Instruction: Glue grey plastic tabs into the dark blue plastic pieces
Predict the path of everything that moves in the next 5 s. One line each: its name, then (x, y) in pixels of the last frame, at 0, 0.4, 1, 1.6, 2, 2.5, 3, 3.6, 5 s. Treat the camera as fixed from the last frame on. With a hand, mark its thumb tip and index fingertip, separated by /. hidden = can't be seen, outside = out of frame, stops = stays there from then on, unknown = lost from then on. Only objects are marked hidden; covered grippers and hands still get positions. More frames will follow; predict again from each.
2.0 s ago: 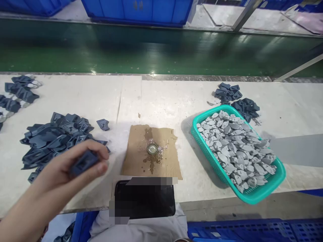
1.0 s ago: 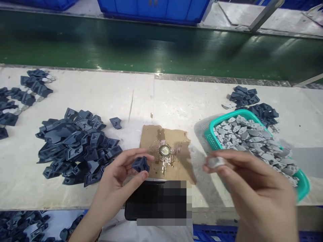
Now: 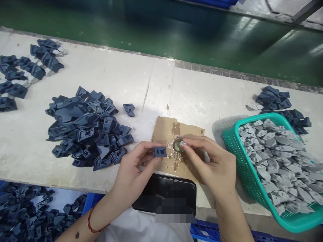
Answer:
dark blue plastic piece: (160, 152) (161, 153) (153, 154) (155, 152) (158, 152) (157, 152) (158, 153) (157, 155) (235, 203)
grey plastic tab: (182, 143) (184, 143) (190, 143) (192, 143) (173, 148) (168, 149) (166, 150) (166, 153) (231, 207)
left hand: (161, 155)/(164, 148) (161, 157)/(167, 148) (157, 154)/(159, 150) (160, 156)/(164, 151) (161, 155)/(168, 151) (161, 155)/(167, 151) (161, 155)/(170, 150) (163, 158)/(169, 152) (124, 148)/(127, 134)
right hand: (185, 146)/(183, 146) (186, 147)/(183, 146) (192, 144)/(192, 143) (194, 145)/(195, 142) (175, 150)/(176, 147) (169, 150)/(170, 148) (168, 153)/(166, 154) (169, 157)/(165, 159) (265, 185)/(265, 176)

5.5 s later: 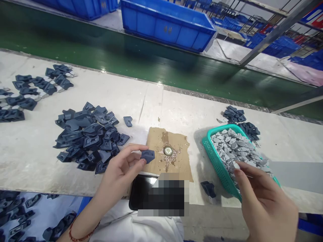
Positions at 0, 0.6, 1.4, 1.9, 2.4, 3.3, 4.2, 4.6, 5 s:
dark blue plastic piece: (148, 156) (151, 154) (151, 158) (155, 159) stops
grey plastic tab: (235, 166) (186, 150) (172, 151) (171, 150) (176, 149) (163, 154) (158, 153) (160, 153) (163, 158)
left hand: (144, 158)/(148, 151) (152, 158)/(151, 150) (154, 161)/(155, 153) (155, 161)/(151, 154) (156, 163)/(150, 162) (158, 163)/(158, 154) (157, 162)/(158, 153) (157, 162)/(156, 153) (159, 165)/(155, 158)
right hand: (233, 169)/(230, 165) (188, 147)/(186, 143) (175, 154)/(171, 151) (175, 154)/(171, 152) (178, 153)/(177, 149) (164, 156)/(163, 151) (162, 156)/(157, 152) (164, 157)/(160, 151) (166, 161)/(162, 158)

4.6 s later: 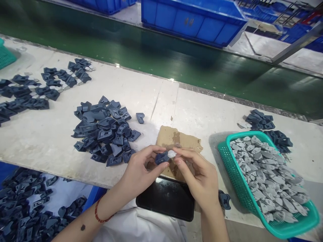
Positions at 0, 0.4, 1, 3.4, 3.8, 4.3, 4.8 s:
dark blue plastic piece: (162, 158) (163, 160) (163, 162) (213, 185) (213, 185) (213, 185) hidden
grey plastic tab: (172, 154) (175, 159) (174, 162) (216, 197) (216, 197) (216, 197) hidden
dark blue plastic piece: hidden hidden hidden hidden (156, 161) (162, 156) (165, 160)
grey plastic tab: hidden hidden hidden hidden hidden (247, 168) (190, 154)
left hand: (168, 163)/(167, 153) (170, 166)/(166, 158) (168, 167)/(168, 160) (136, 138)/(140, 136) (153, 158)/(157, 153) (164, 157)/(164, 151) (168, 165)/(166, 159)
right hand: (176, 159)/(172, 152) (178, 164)/(174, 160) (177, 165)/(173, 165) unknown

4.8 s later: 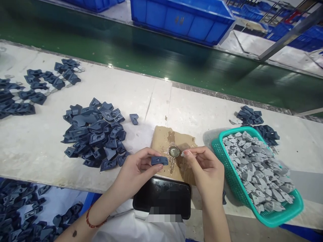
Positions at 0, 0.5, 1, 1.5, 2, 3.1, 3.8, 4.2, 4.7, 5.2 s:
dark blue plastic piece: (159, 161) (159, 160) (157, 157) (158, 157) (158, 162) (157, 149) (192, 97) stops
grey plastic tab: (185, 153) (178, 151) (175, 153) (180, 154) (183, 155) (182, 160) (182, 159) (185, 159) (179, 160) (175, 161)
dark blue plastic piece: (134, 119) (134, 119) (134, 119) (134, 119) (134, 119) (134, 119) (138, 123) (163, 156) (166, 163) (165, 163)
left hand: (164, 165)/(161, 159) (162, 162)/(163, 158) (162, 161)/(162, 153) (160, 161)/(166, 152) (162, 167)/(165, 162) (166, 153)/(168, 146) (130, 123)/(141, 124) (165, 159)/(165, 153) (168, 168)/(173, 160) (168, 167)/(172, 159)
right hand: (184, 150)/(186, 154) (181, 153)/(176, 150) (179, 155)/(174, 152) (184, 155)/(182, 153) (186, 153)/(186, 157) (186, 154)/(187, 165) (186, 153)/(187, 163) (189, 153)/(189, 163) (182, 154)/(185, 166) (178, 155)/(180, 165)

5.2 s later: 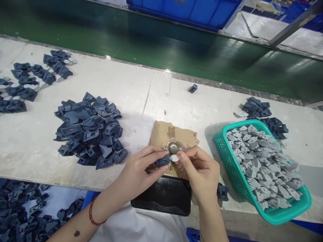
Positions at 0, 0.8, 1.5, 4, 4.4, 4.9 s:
grey plastic tab: (175, 158) (172, 157) (170, 159) outside hidden hidden
dark blue plastic piece: (163, 161) (161, 159) (161, 162) (0, 122) hidden hidden
left hand: (167, 164)/(171, 156) (165, 163)/(170, 157) (164, 166)/(169, 161) (31, 113)/(21, 108) (41, 102)/(32, 95) (82, 110)/(84, 107)
right hand: (178, 152)/(180, 162) (176, 154)/(181, 170) (174, 156)/(177, 172) (234, 151)/(228, 148) (233, 149)/(227, 151) (233, 152)/(224, 152)

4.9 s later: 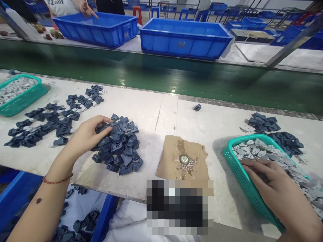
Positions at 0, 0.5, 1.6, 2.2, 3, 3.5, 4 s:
dark blue plastic piece: (108, 126) (119, 141) (171, 164) (173, 163) (175, 167) stops
grey plastic tab: hidden (260, 163) (193, 157) (187, 158) (192, 162) (185, 164) (184, 163)
left hand: (113, 127)/(113, 124) (118, 140)/(122, 131) (181, 170)/(177, 163) (178, 167)/(179, 161) (181, 171)/(182, 165) stops
right hand: (243, 165)/(236, 166) (261, 166)/(265, 160) (196, 160)/(192, 155) (192, 163)/(186, 158) (194, 163)/(193, 160) (188, 166)/(186, 161) (188, 168)/(186, 163)

